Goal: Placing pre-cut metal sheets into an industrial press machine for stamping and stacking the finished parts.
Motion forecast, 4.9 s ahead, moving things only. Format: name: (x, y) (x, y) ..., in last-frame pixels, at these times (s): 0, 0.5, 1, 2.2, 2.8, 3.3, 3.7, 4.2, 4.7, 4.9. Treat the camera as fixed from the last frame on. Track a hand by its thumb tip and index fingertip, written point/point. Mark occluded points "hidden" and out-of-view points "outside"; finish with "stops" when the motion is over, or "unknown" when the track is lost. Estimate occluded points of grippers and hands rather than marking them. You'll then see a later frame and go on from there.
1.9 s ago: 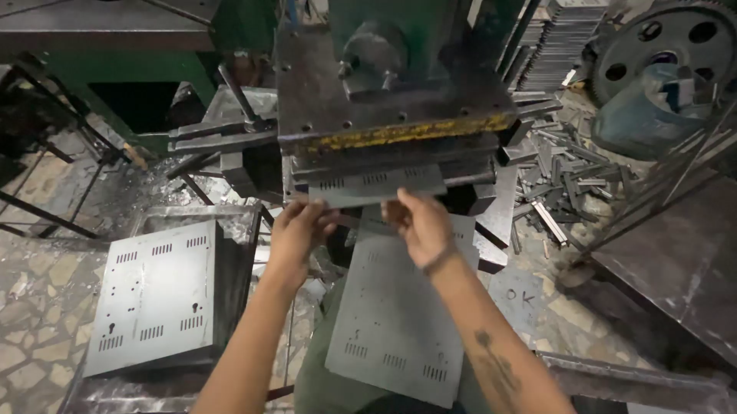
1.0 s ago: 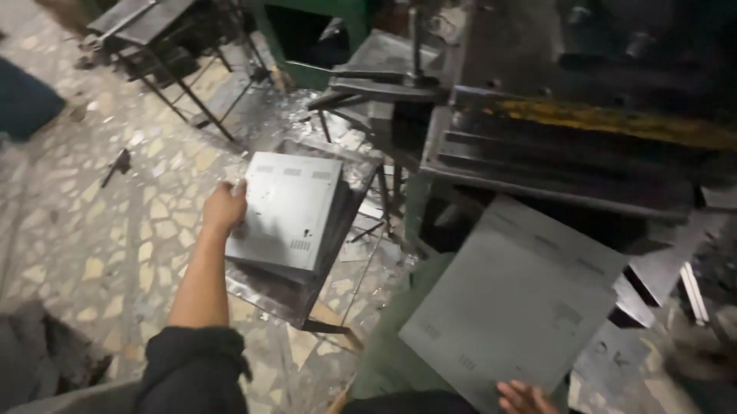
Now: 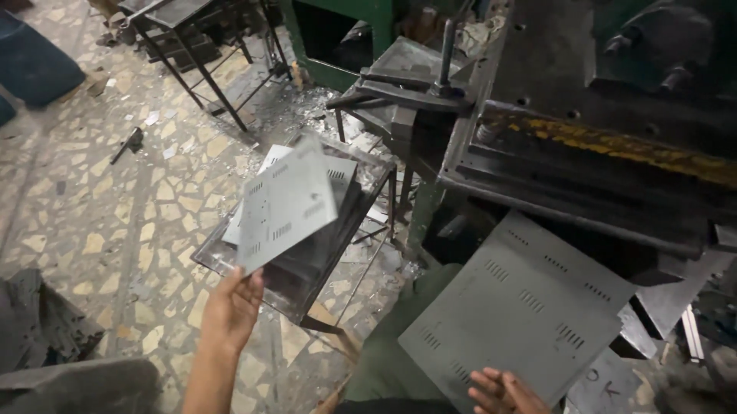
slotted metal sheet: (286, 205) (276, 221) (414, 221) (690, 241) (655, 226) (676, 234) (673, 243) (595, 377) outside outside
left hand: (238, 268)/(251, 263) (222, 273)/(234, 271) (302, 264)/(314, 256) (558, 226)/(552, 226) (499, 206)/(501, 207) (505, 207)/(507, 207) (506, 200)/(506, 204) (432, 370)/(431, 368) (395, 237)/(386, 216) (294, 258)/(257, 236)
right hand: (513, 378)/(490, 372) (500, 390)/(477, 385) (474, 373)/(456, 358) (661, 242)/(655, 247) (595, 226)/(585, 236) (598, 228)/(593, 236) (599, 230)/(591, 236) outside outside/(492, 411) (515, 412)/(490, 406)

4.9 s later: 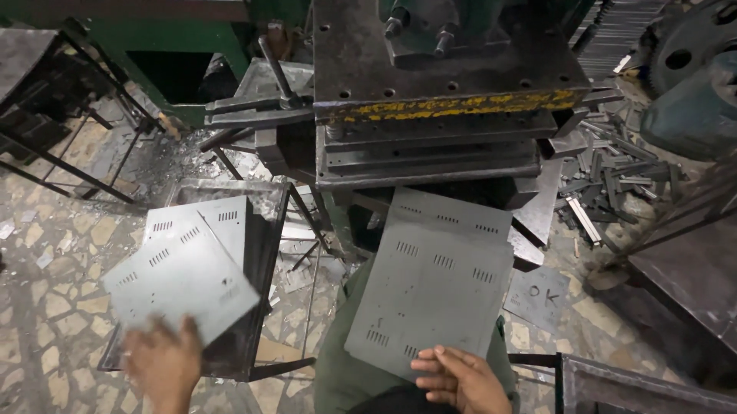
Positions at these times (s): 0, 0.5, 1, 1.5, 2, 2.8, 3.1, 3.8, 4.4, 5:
slotted metal sheet: (180, 285) (168, 300) (399, 229) (442, 163) (460, 162) (409, 164) (408, 163) (410, 168) (434, 264) (424, 305)
left hand: (190, 319)/(139, 317) (119, 383)/(120, 366) (335, 259)/(338, 244) (384, 185)/(389, 187) (405, 182)/(405, 181) (349, 186)/(356, 185) (349, 184)/(355, 183) (354, 182)/(357, 181) (358, 332)/(368, 312) (169, 243)/(159, 247)
right hand: (441, 350)/(424, 356) (432, 349)/(415, 353) (433, 308)/(419, 294) (468, 171)/(466, 176) (491, 168)/(491, 171) (439, 172)/(441, 177) (438, 171)/(441, 177) (439, 169)/(442, 177) (453, 353)/(444, 344) (492, 367)/(469, 367)

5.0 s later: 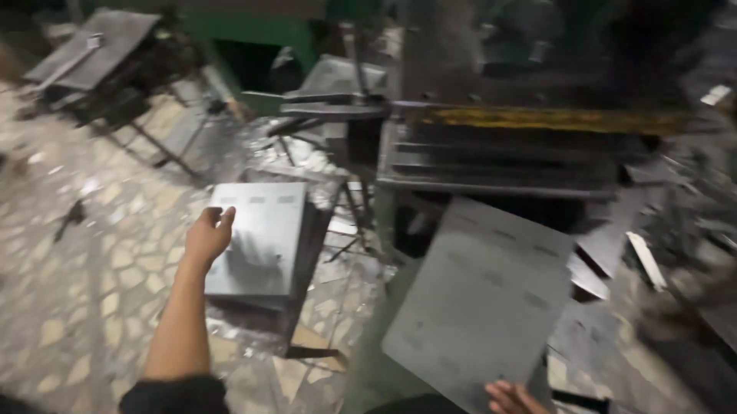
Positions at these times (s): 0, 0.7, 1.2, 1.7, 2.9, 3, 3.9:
slotted metal sheet: (256, 238) (236, 256) (286, 228) (310, 232) (541, 175) (540, 174) (497, 174)
left hand: (230, 212)/(219, 215) (236, 316)/(216, 326) (223, 316)/(237, 306) (242, 326)/(252, 325) (462, 187)/(466, 189) (465, 186)/(468, 188) (412, 185)/(419, 185)

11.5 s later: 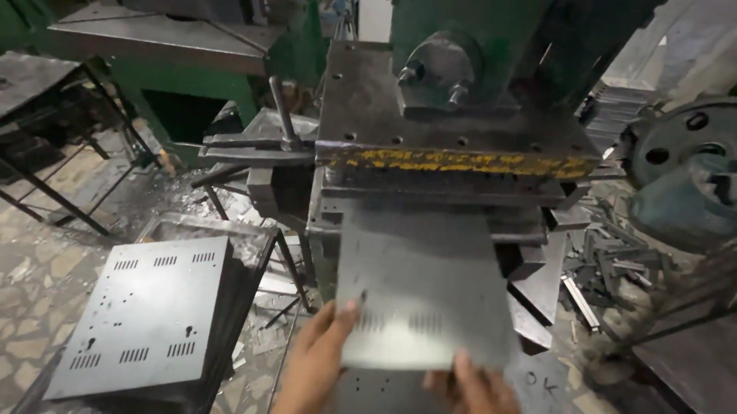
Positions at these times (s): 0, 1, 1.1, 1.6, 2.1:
slotted metal sheet: (421, 287) (469, 225) (459, 223) (413, 223) (414, 222)
left hand: (347, 309)/(343, 309) (405, 238)/(412, 237) (394, 239)/(403, 238) (347, 241)/(357, 238) (348, 236)/(357, 235)
right hand: (476, 343)/(456, 345) (496, 228)/(494, 238) (484, 232)/(482, 239) (436, 230)/(440, 239) (437, 228)/(447, 239)

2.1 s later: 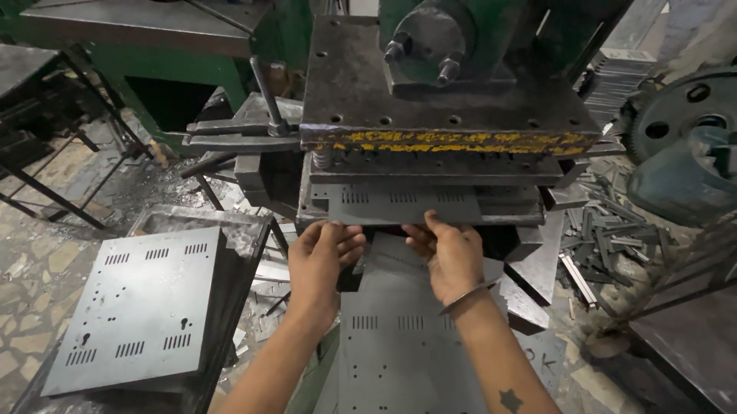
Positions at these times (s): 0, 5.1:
slotted metal sheet: (403, 205) (443, 343)
slotted metal sheet: (140, 306) (397, 271)
left hand: (334, 223)/(345, 220) (327, 298)/(334, 295)
right hand: (427, 210)/(438, 221) (458, 346)/(443, 334)

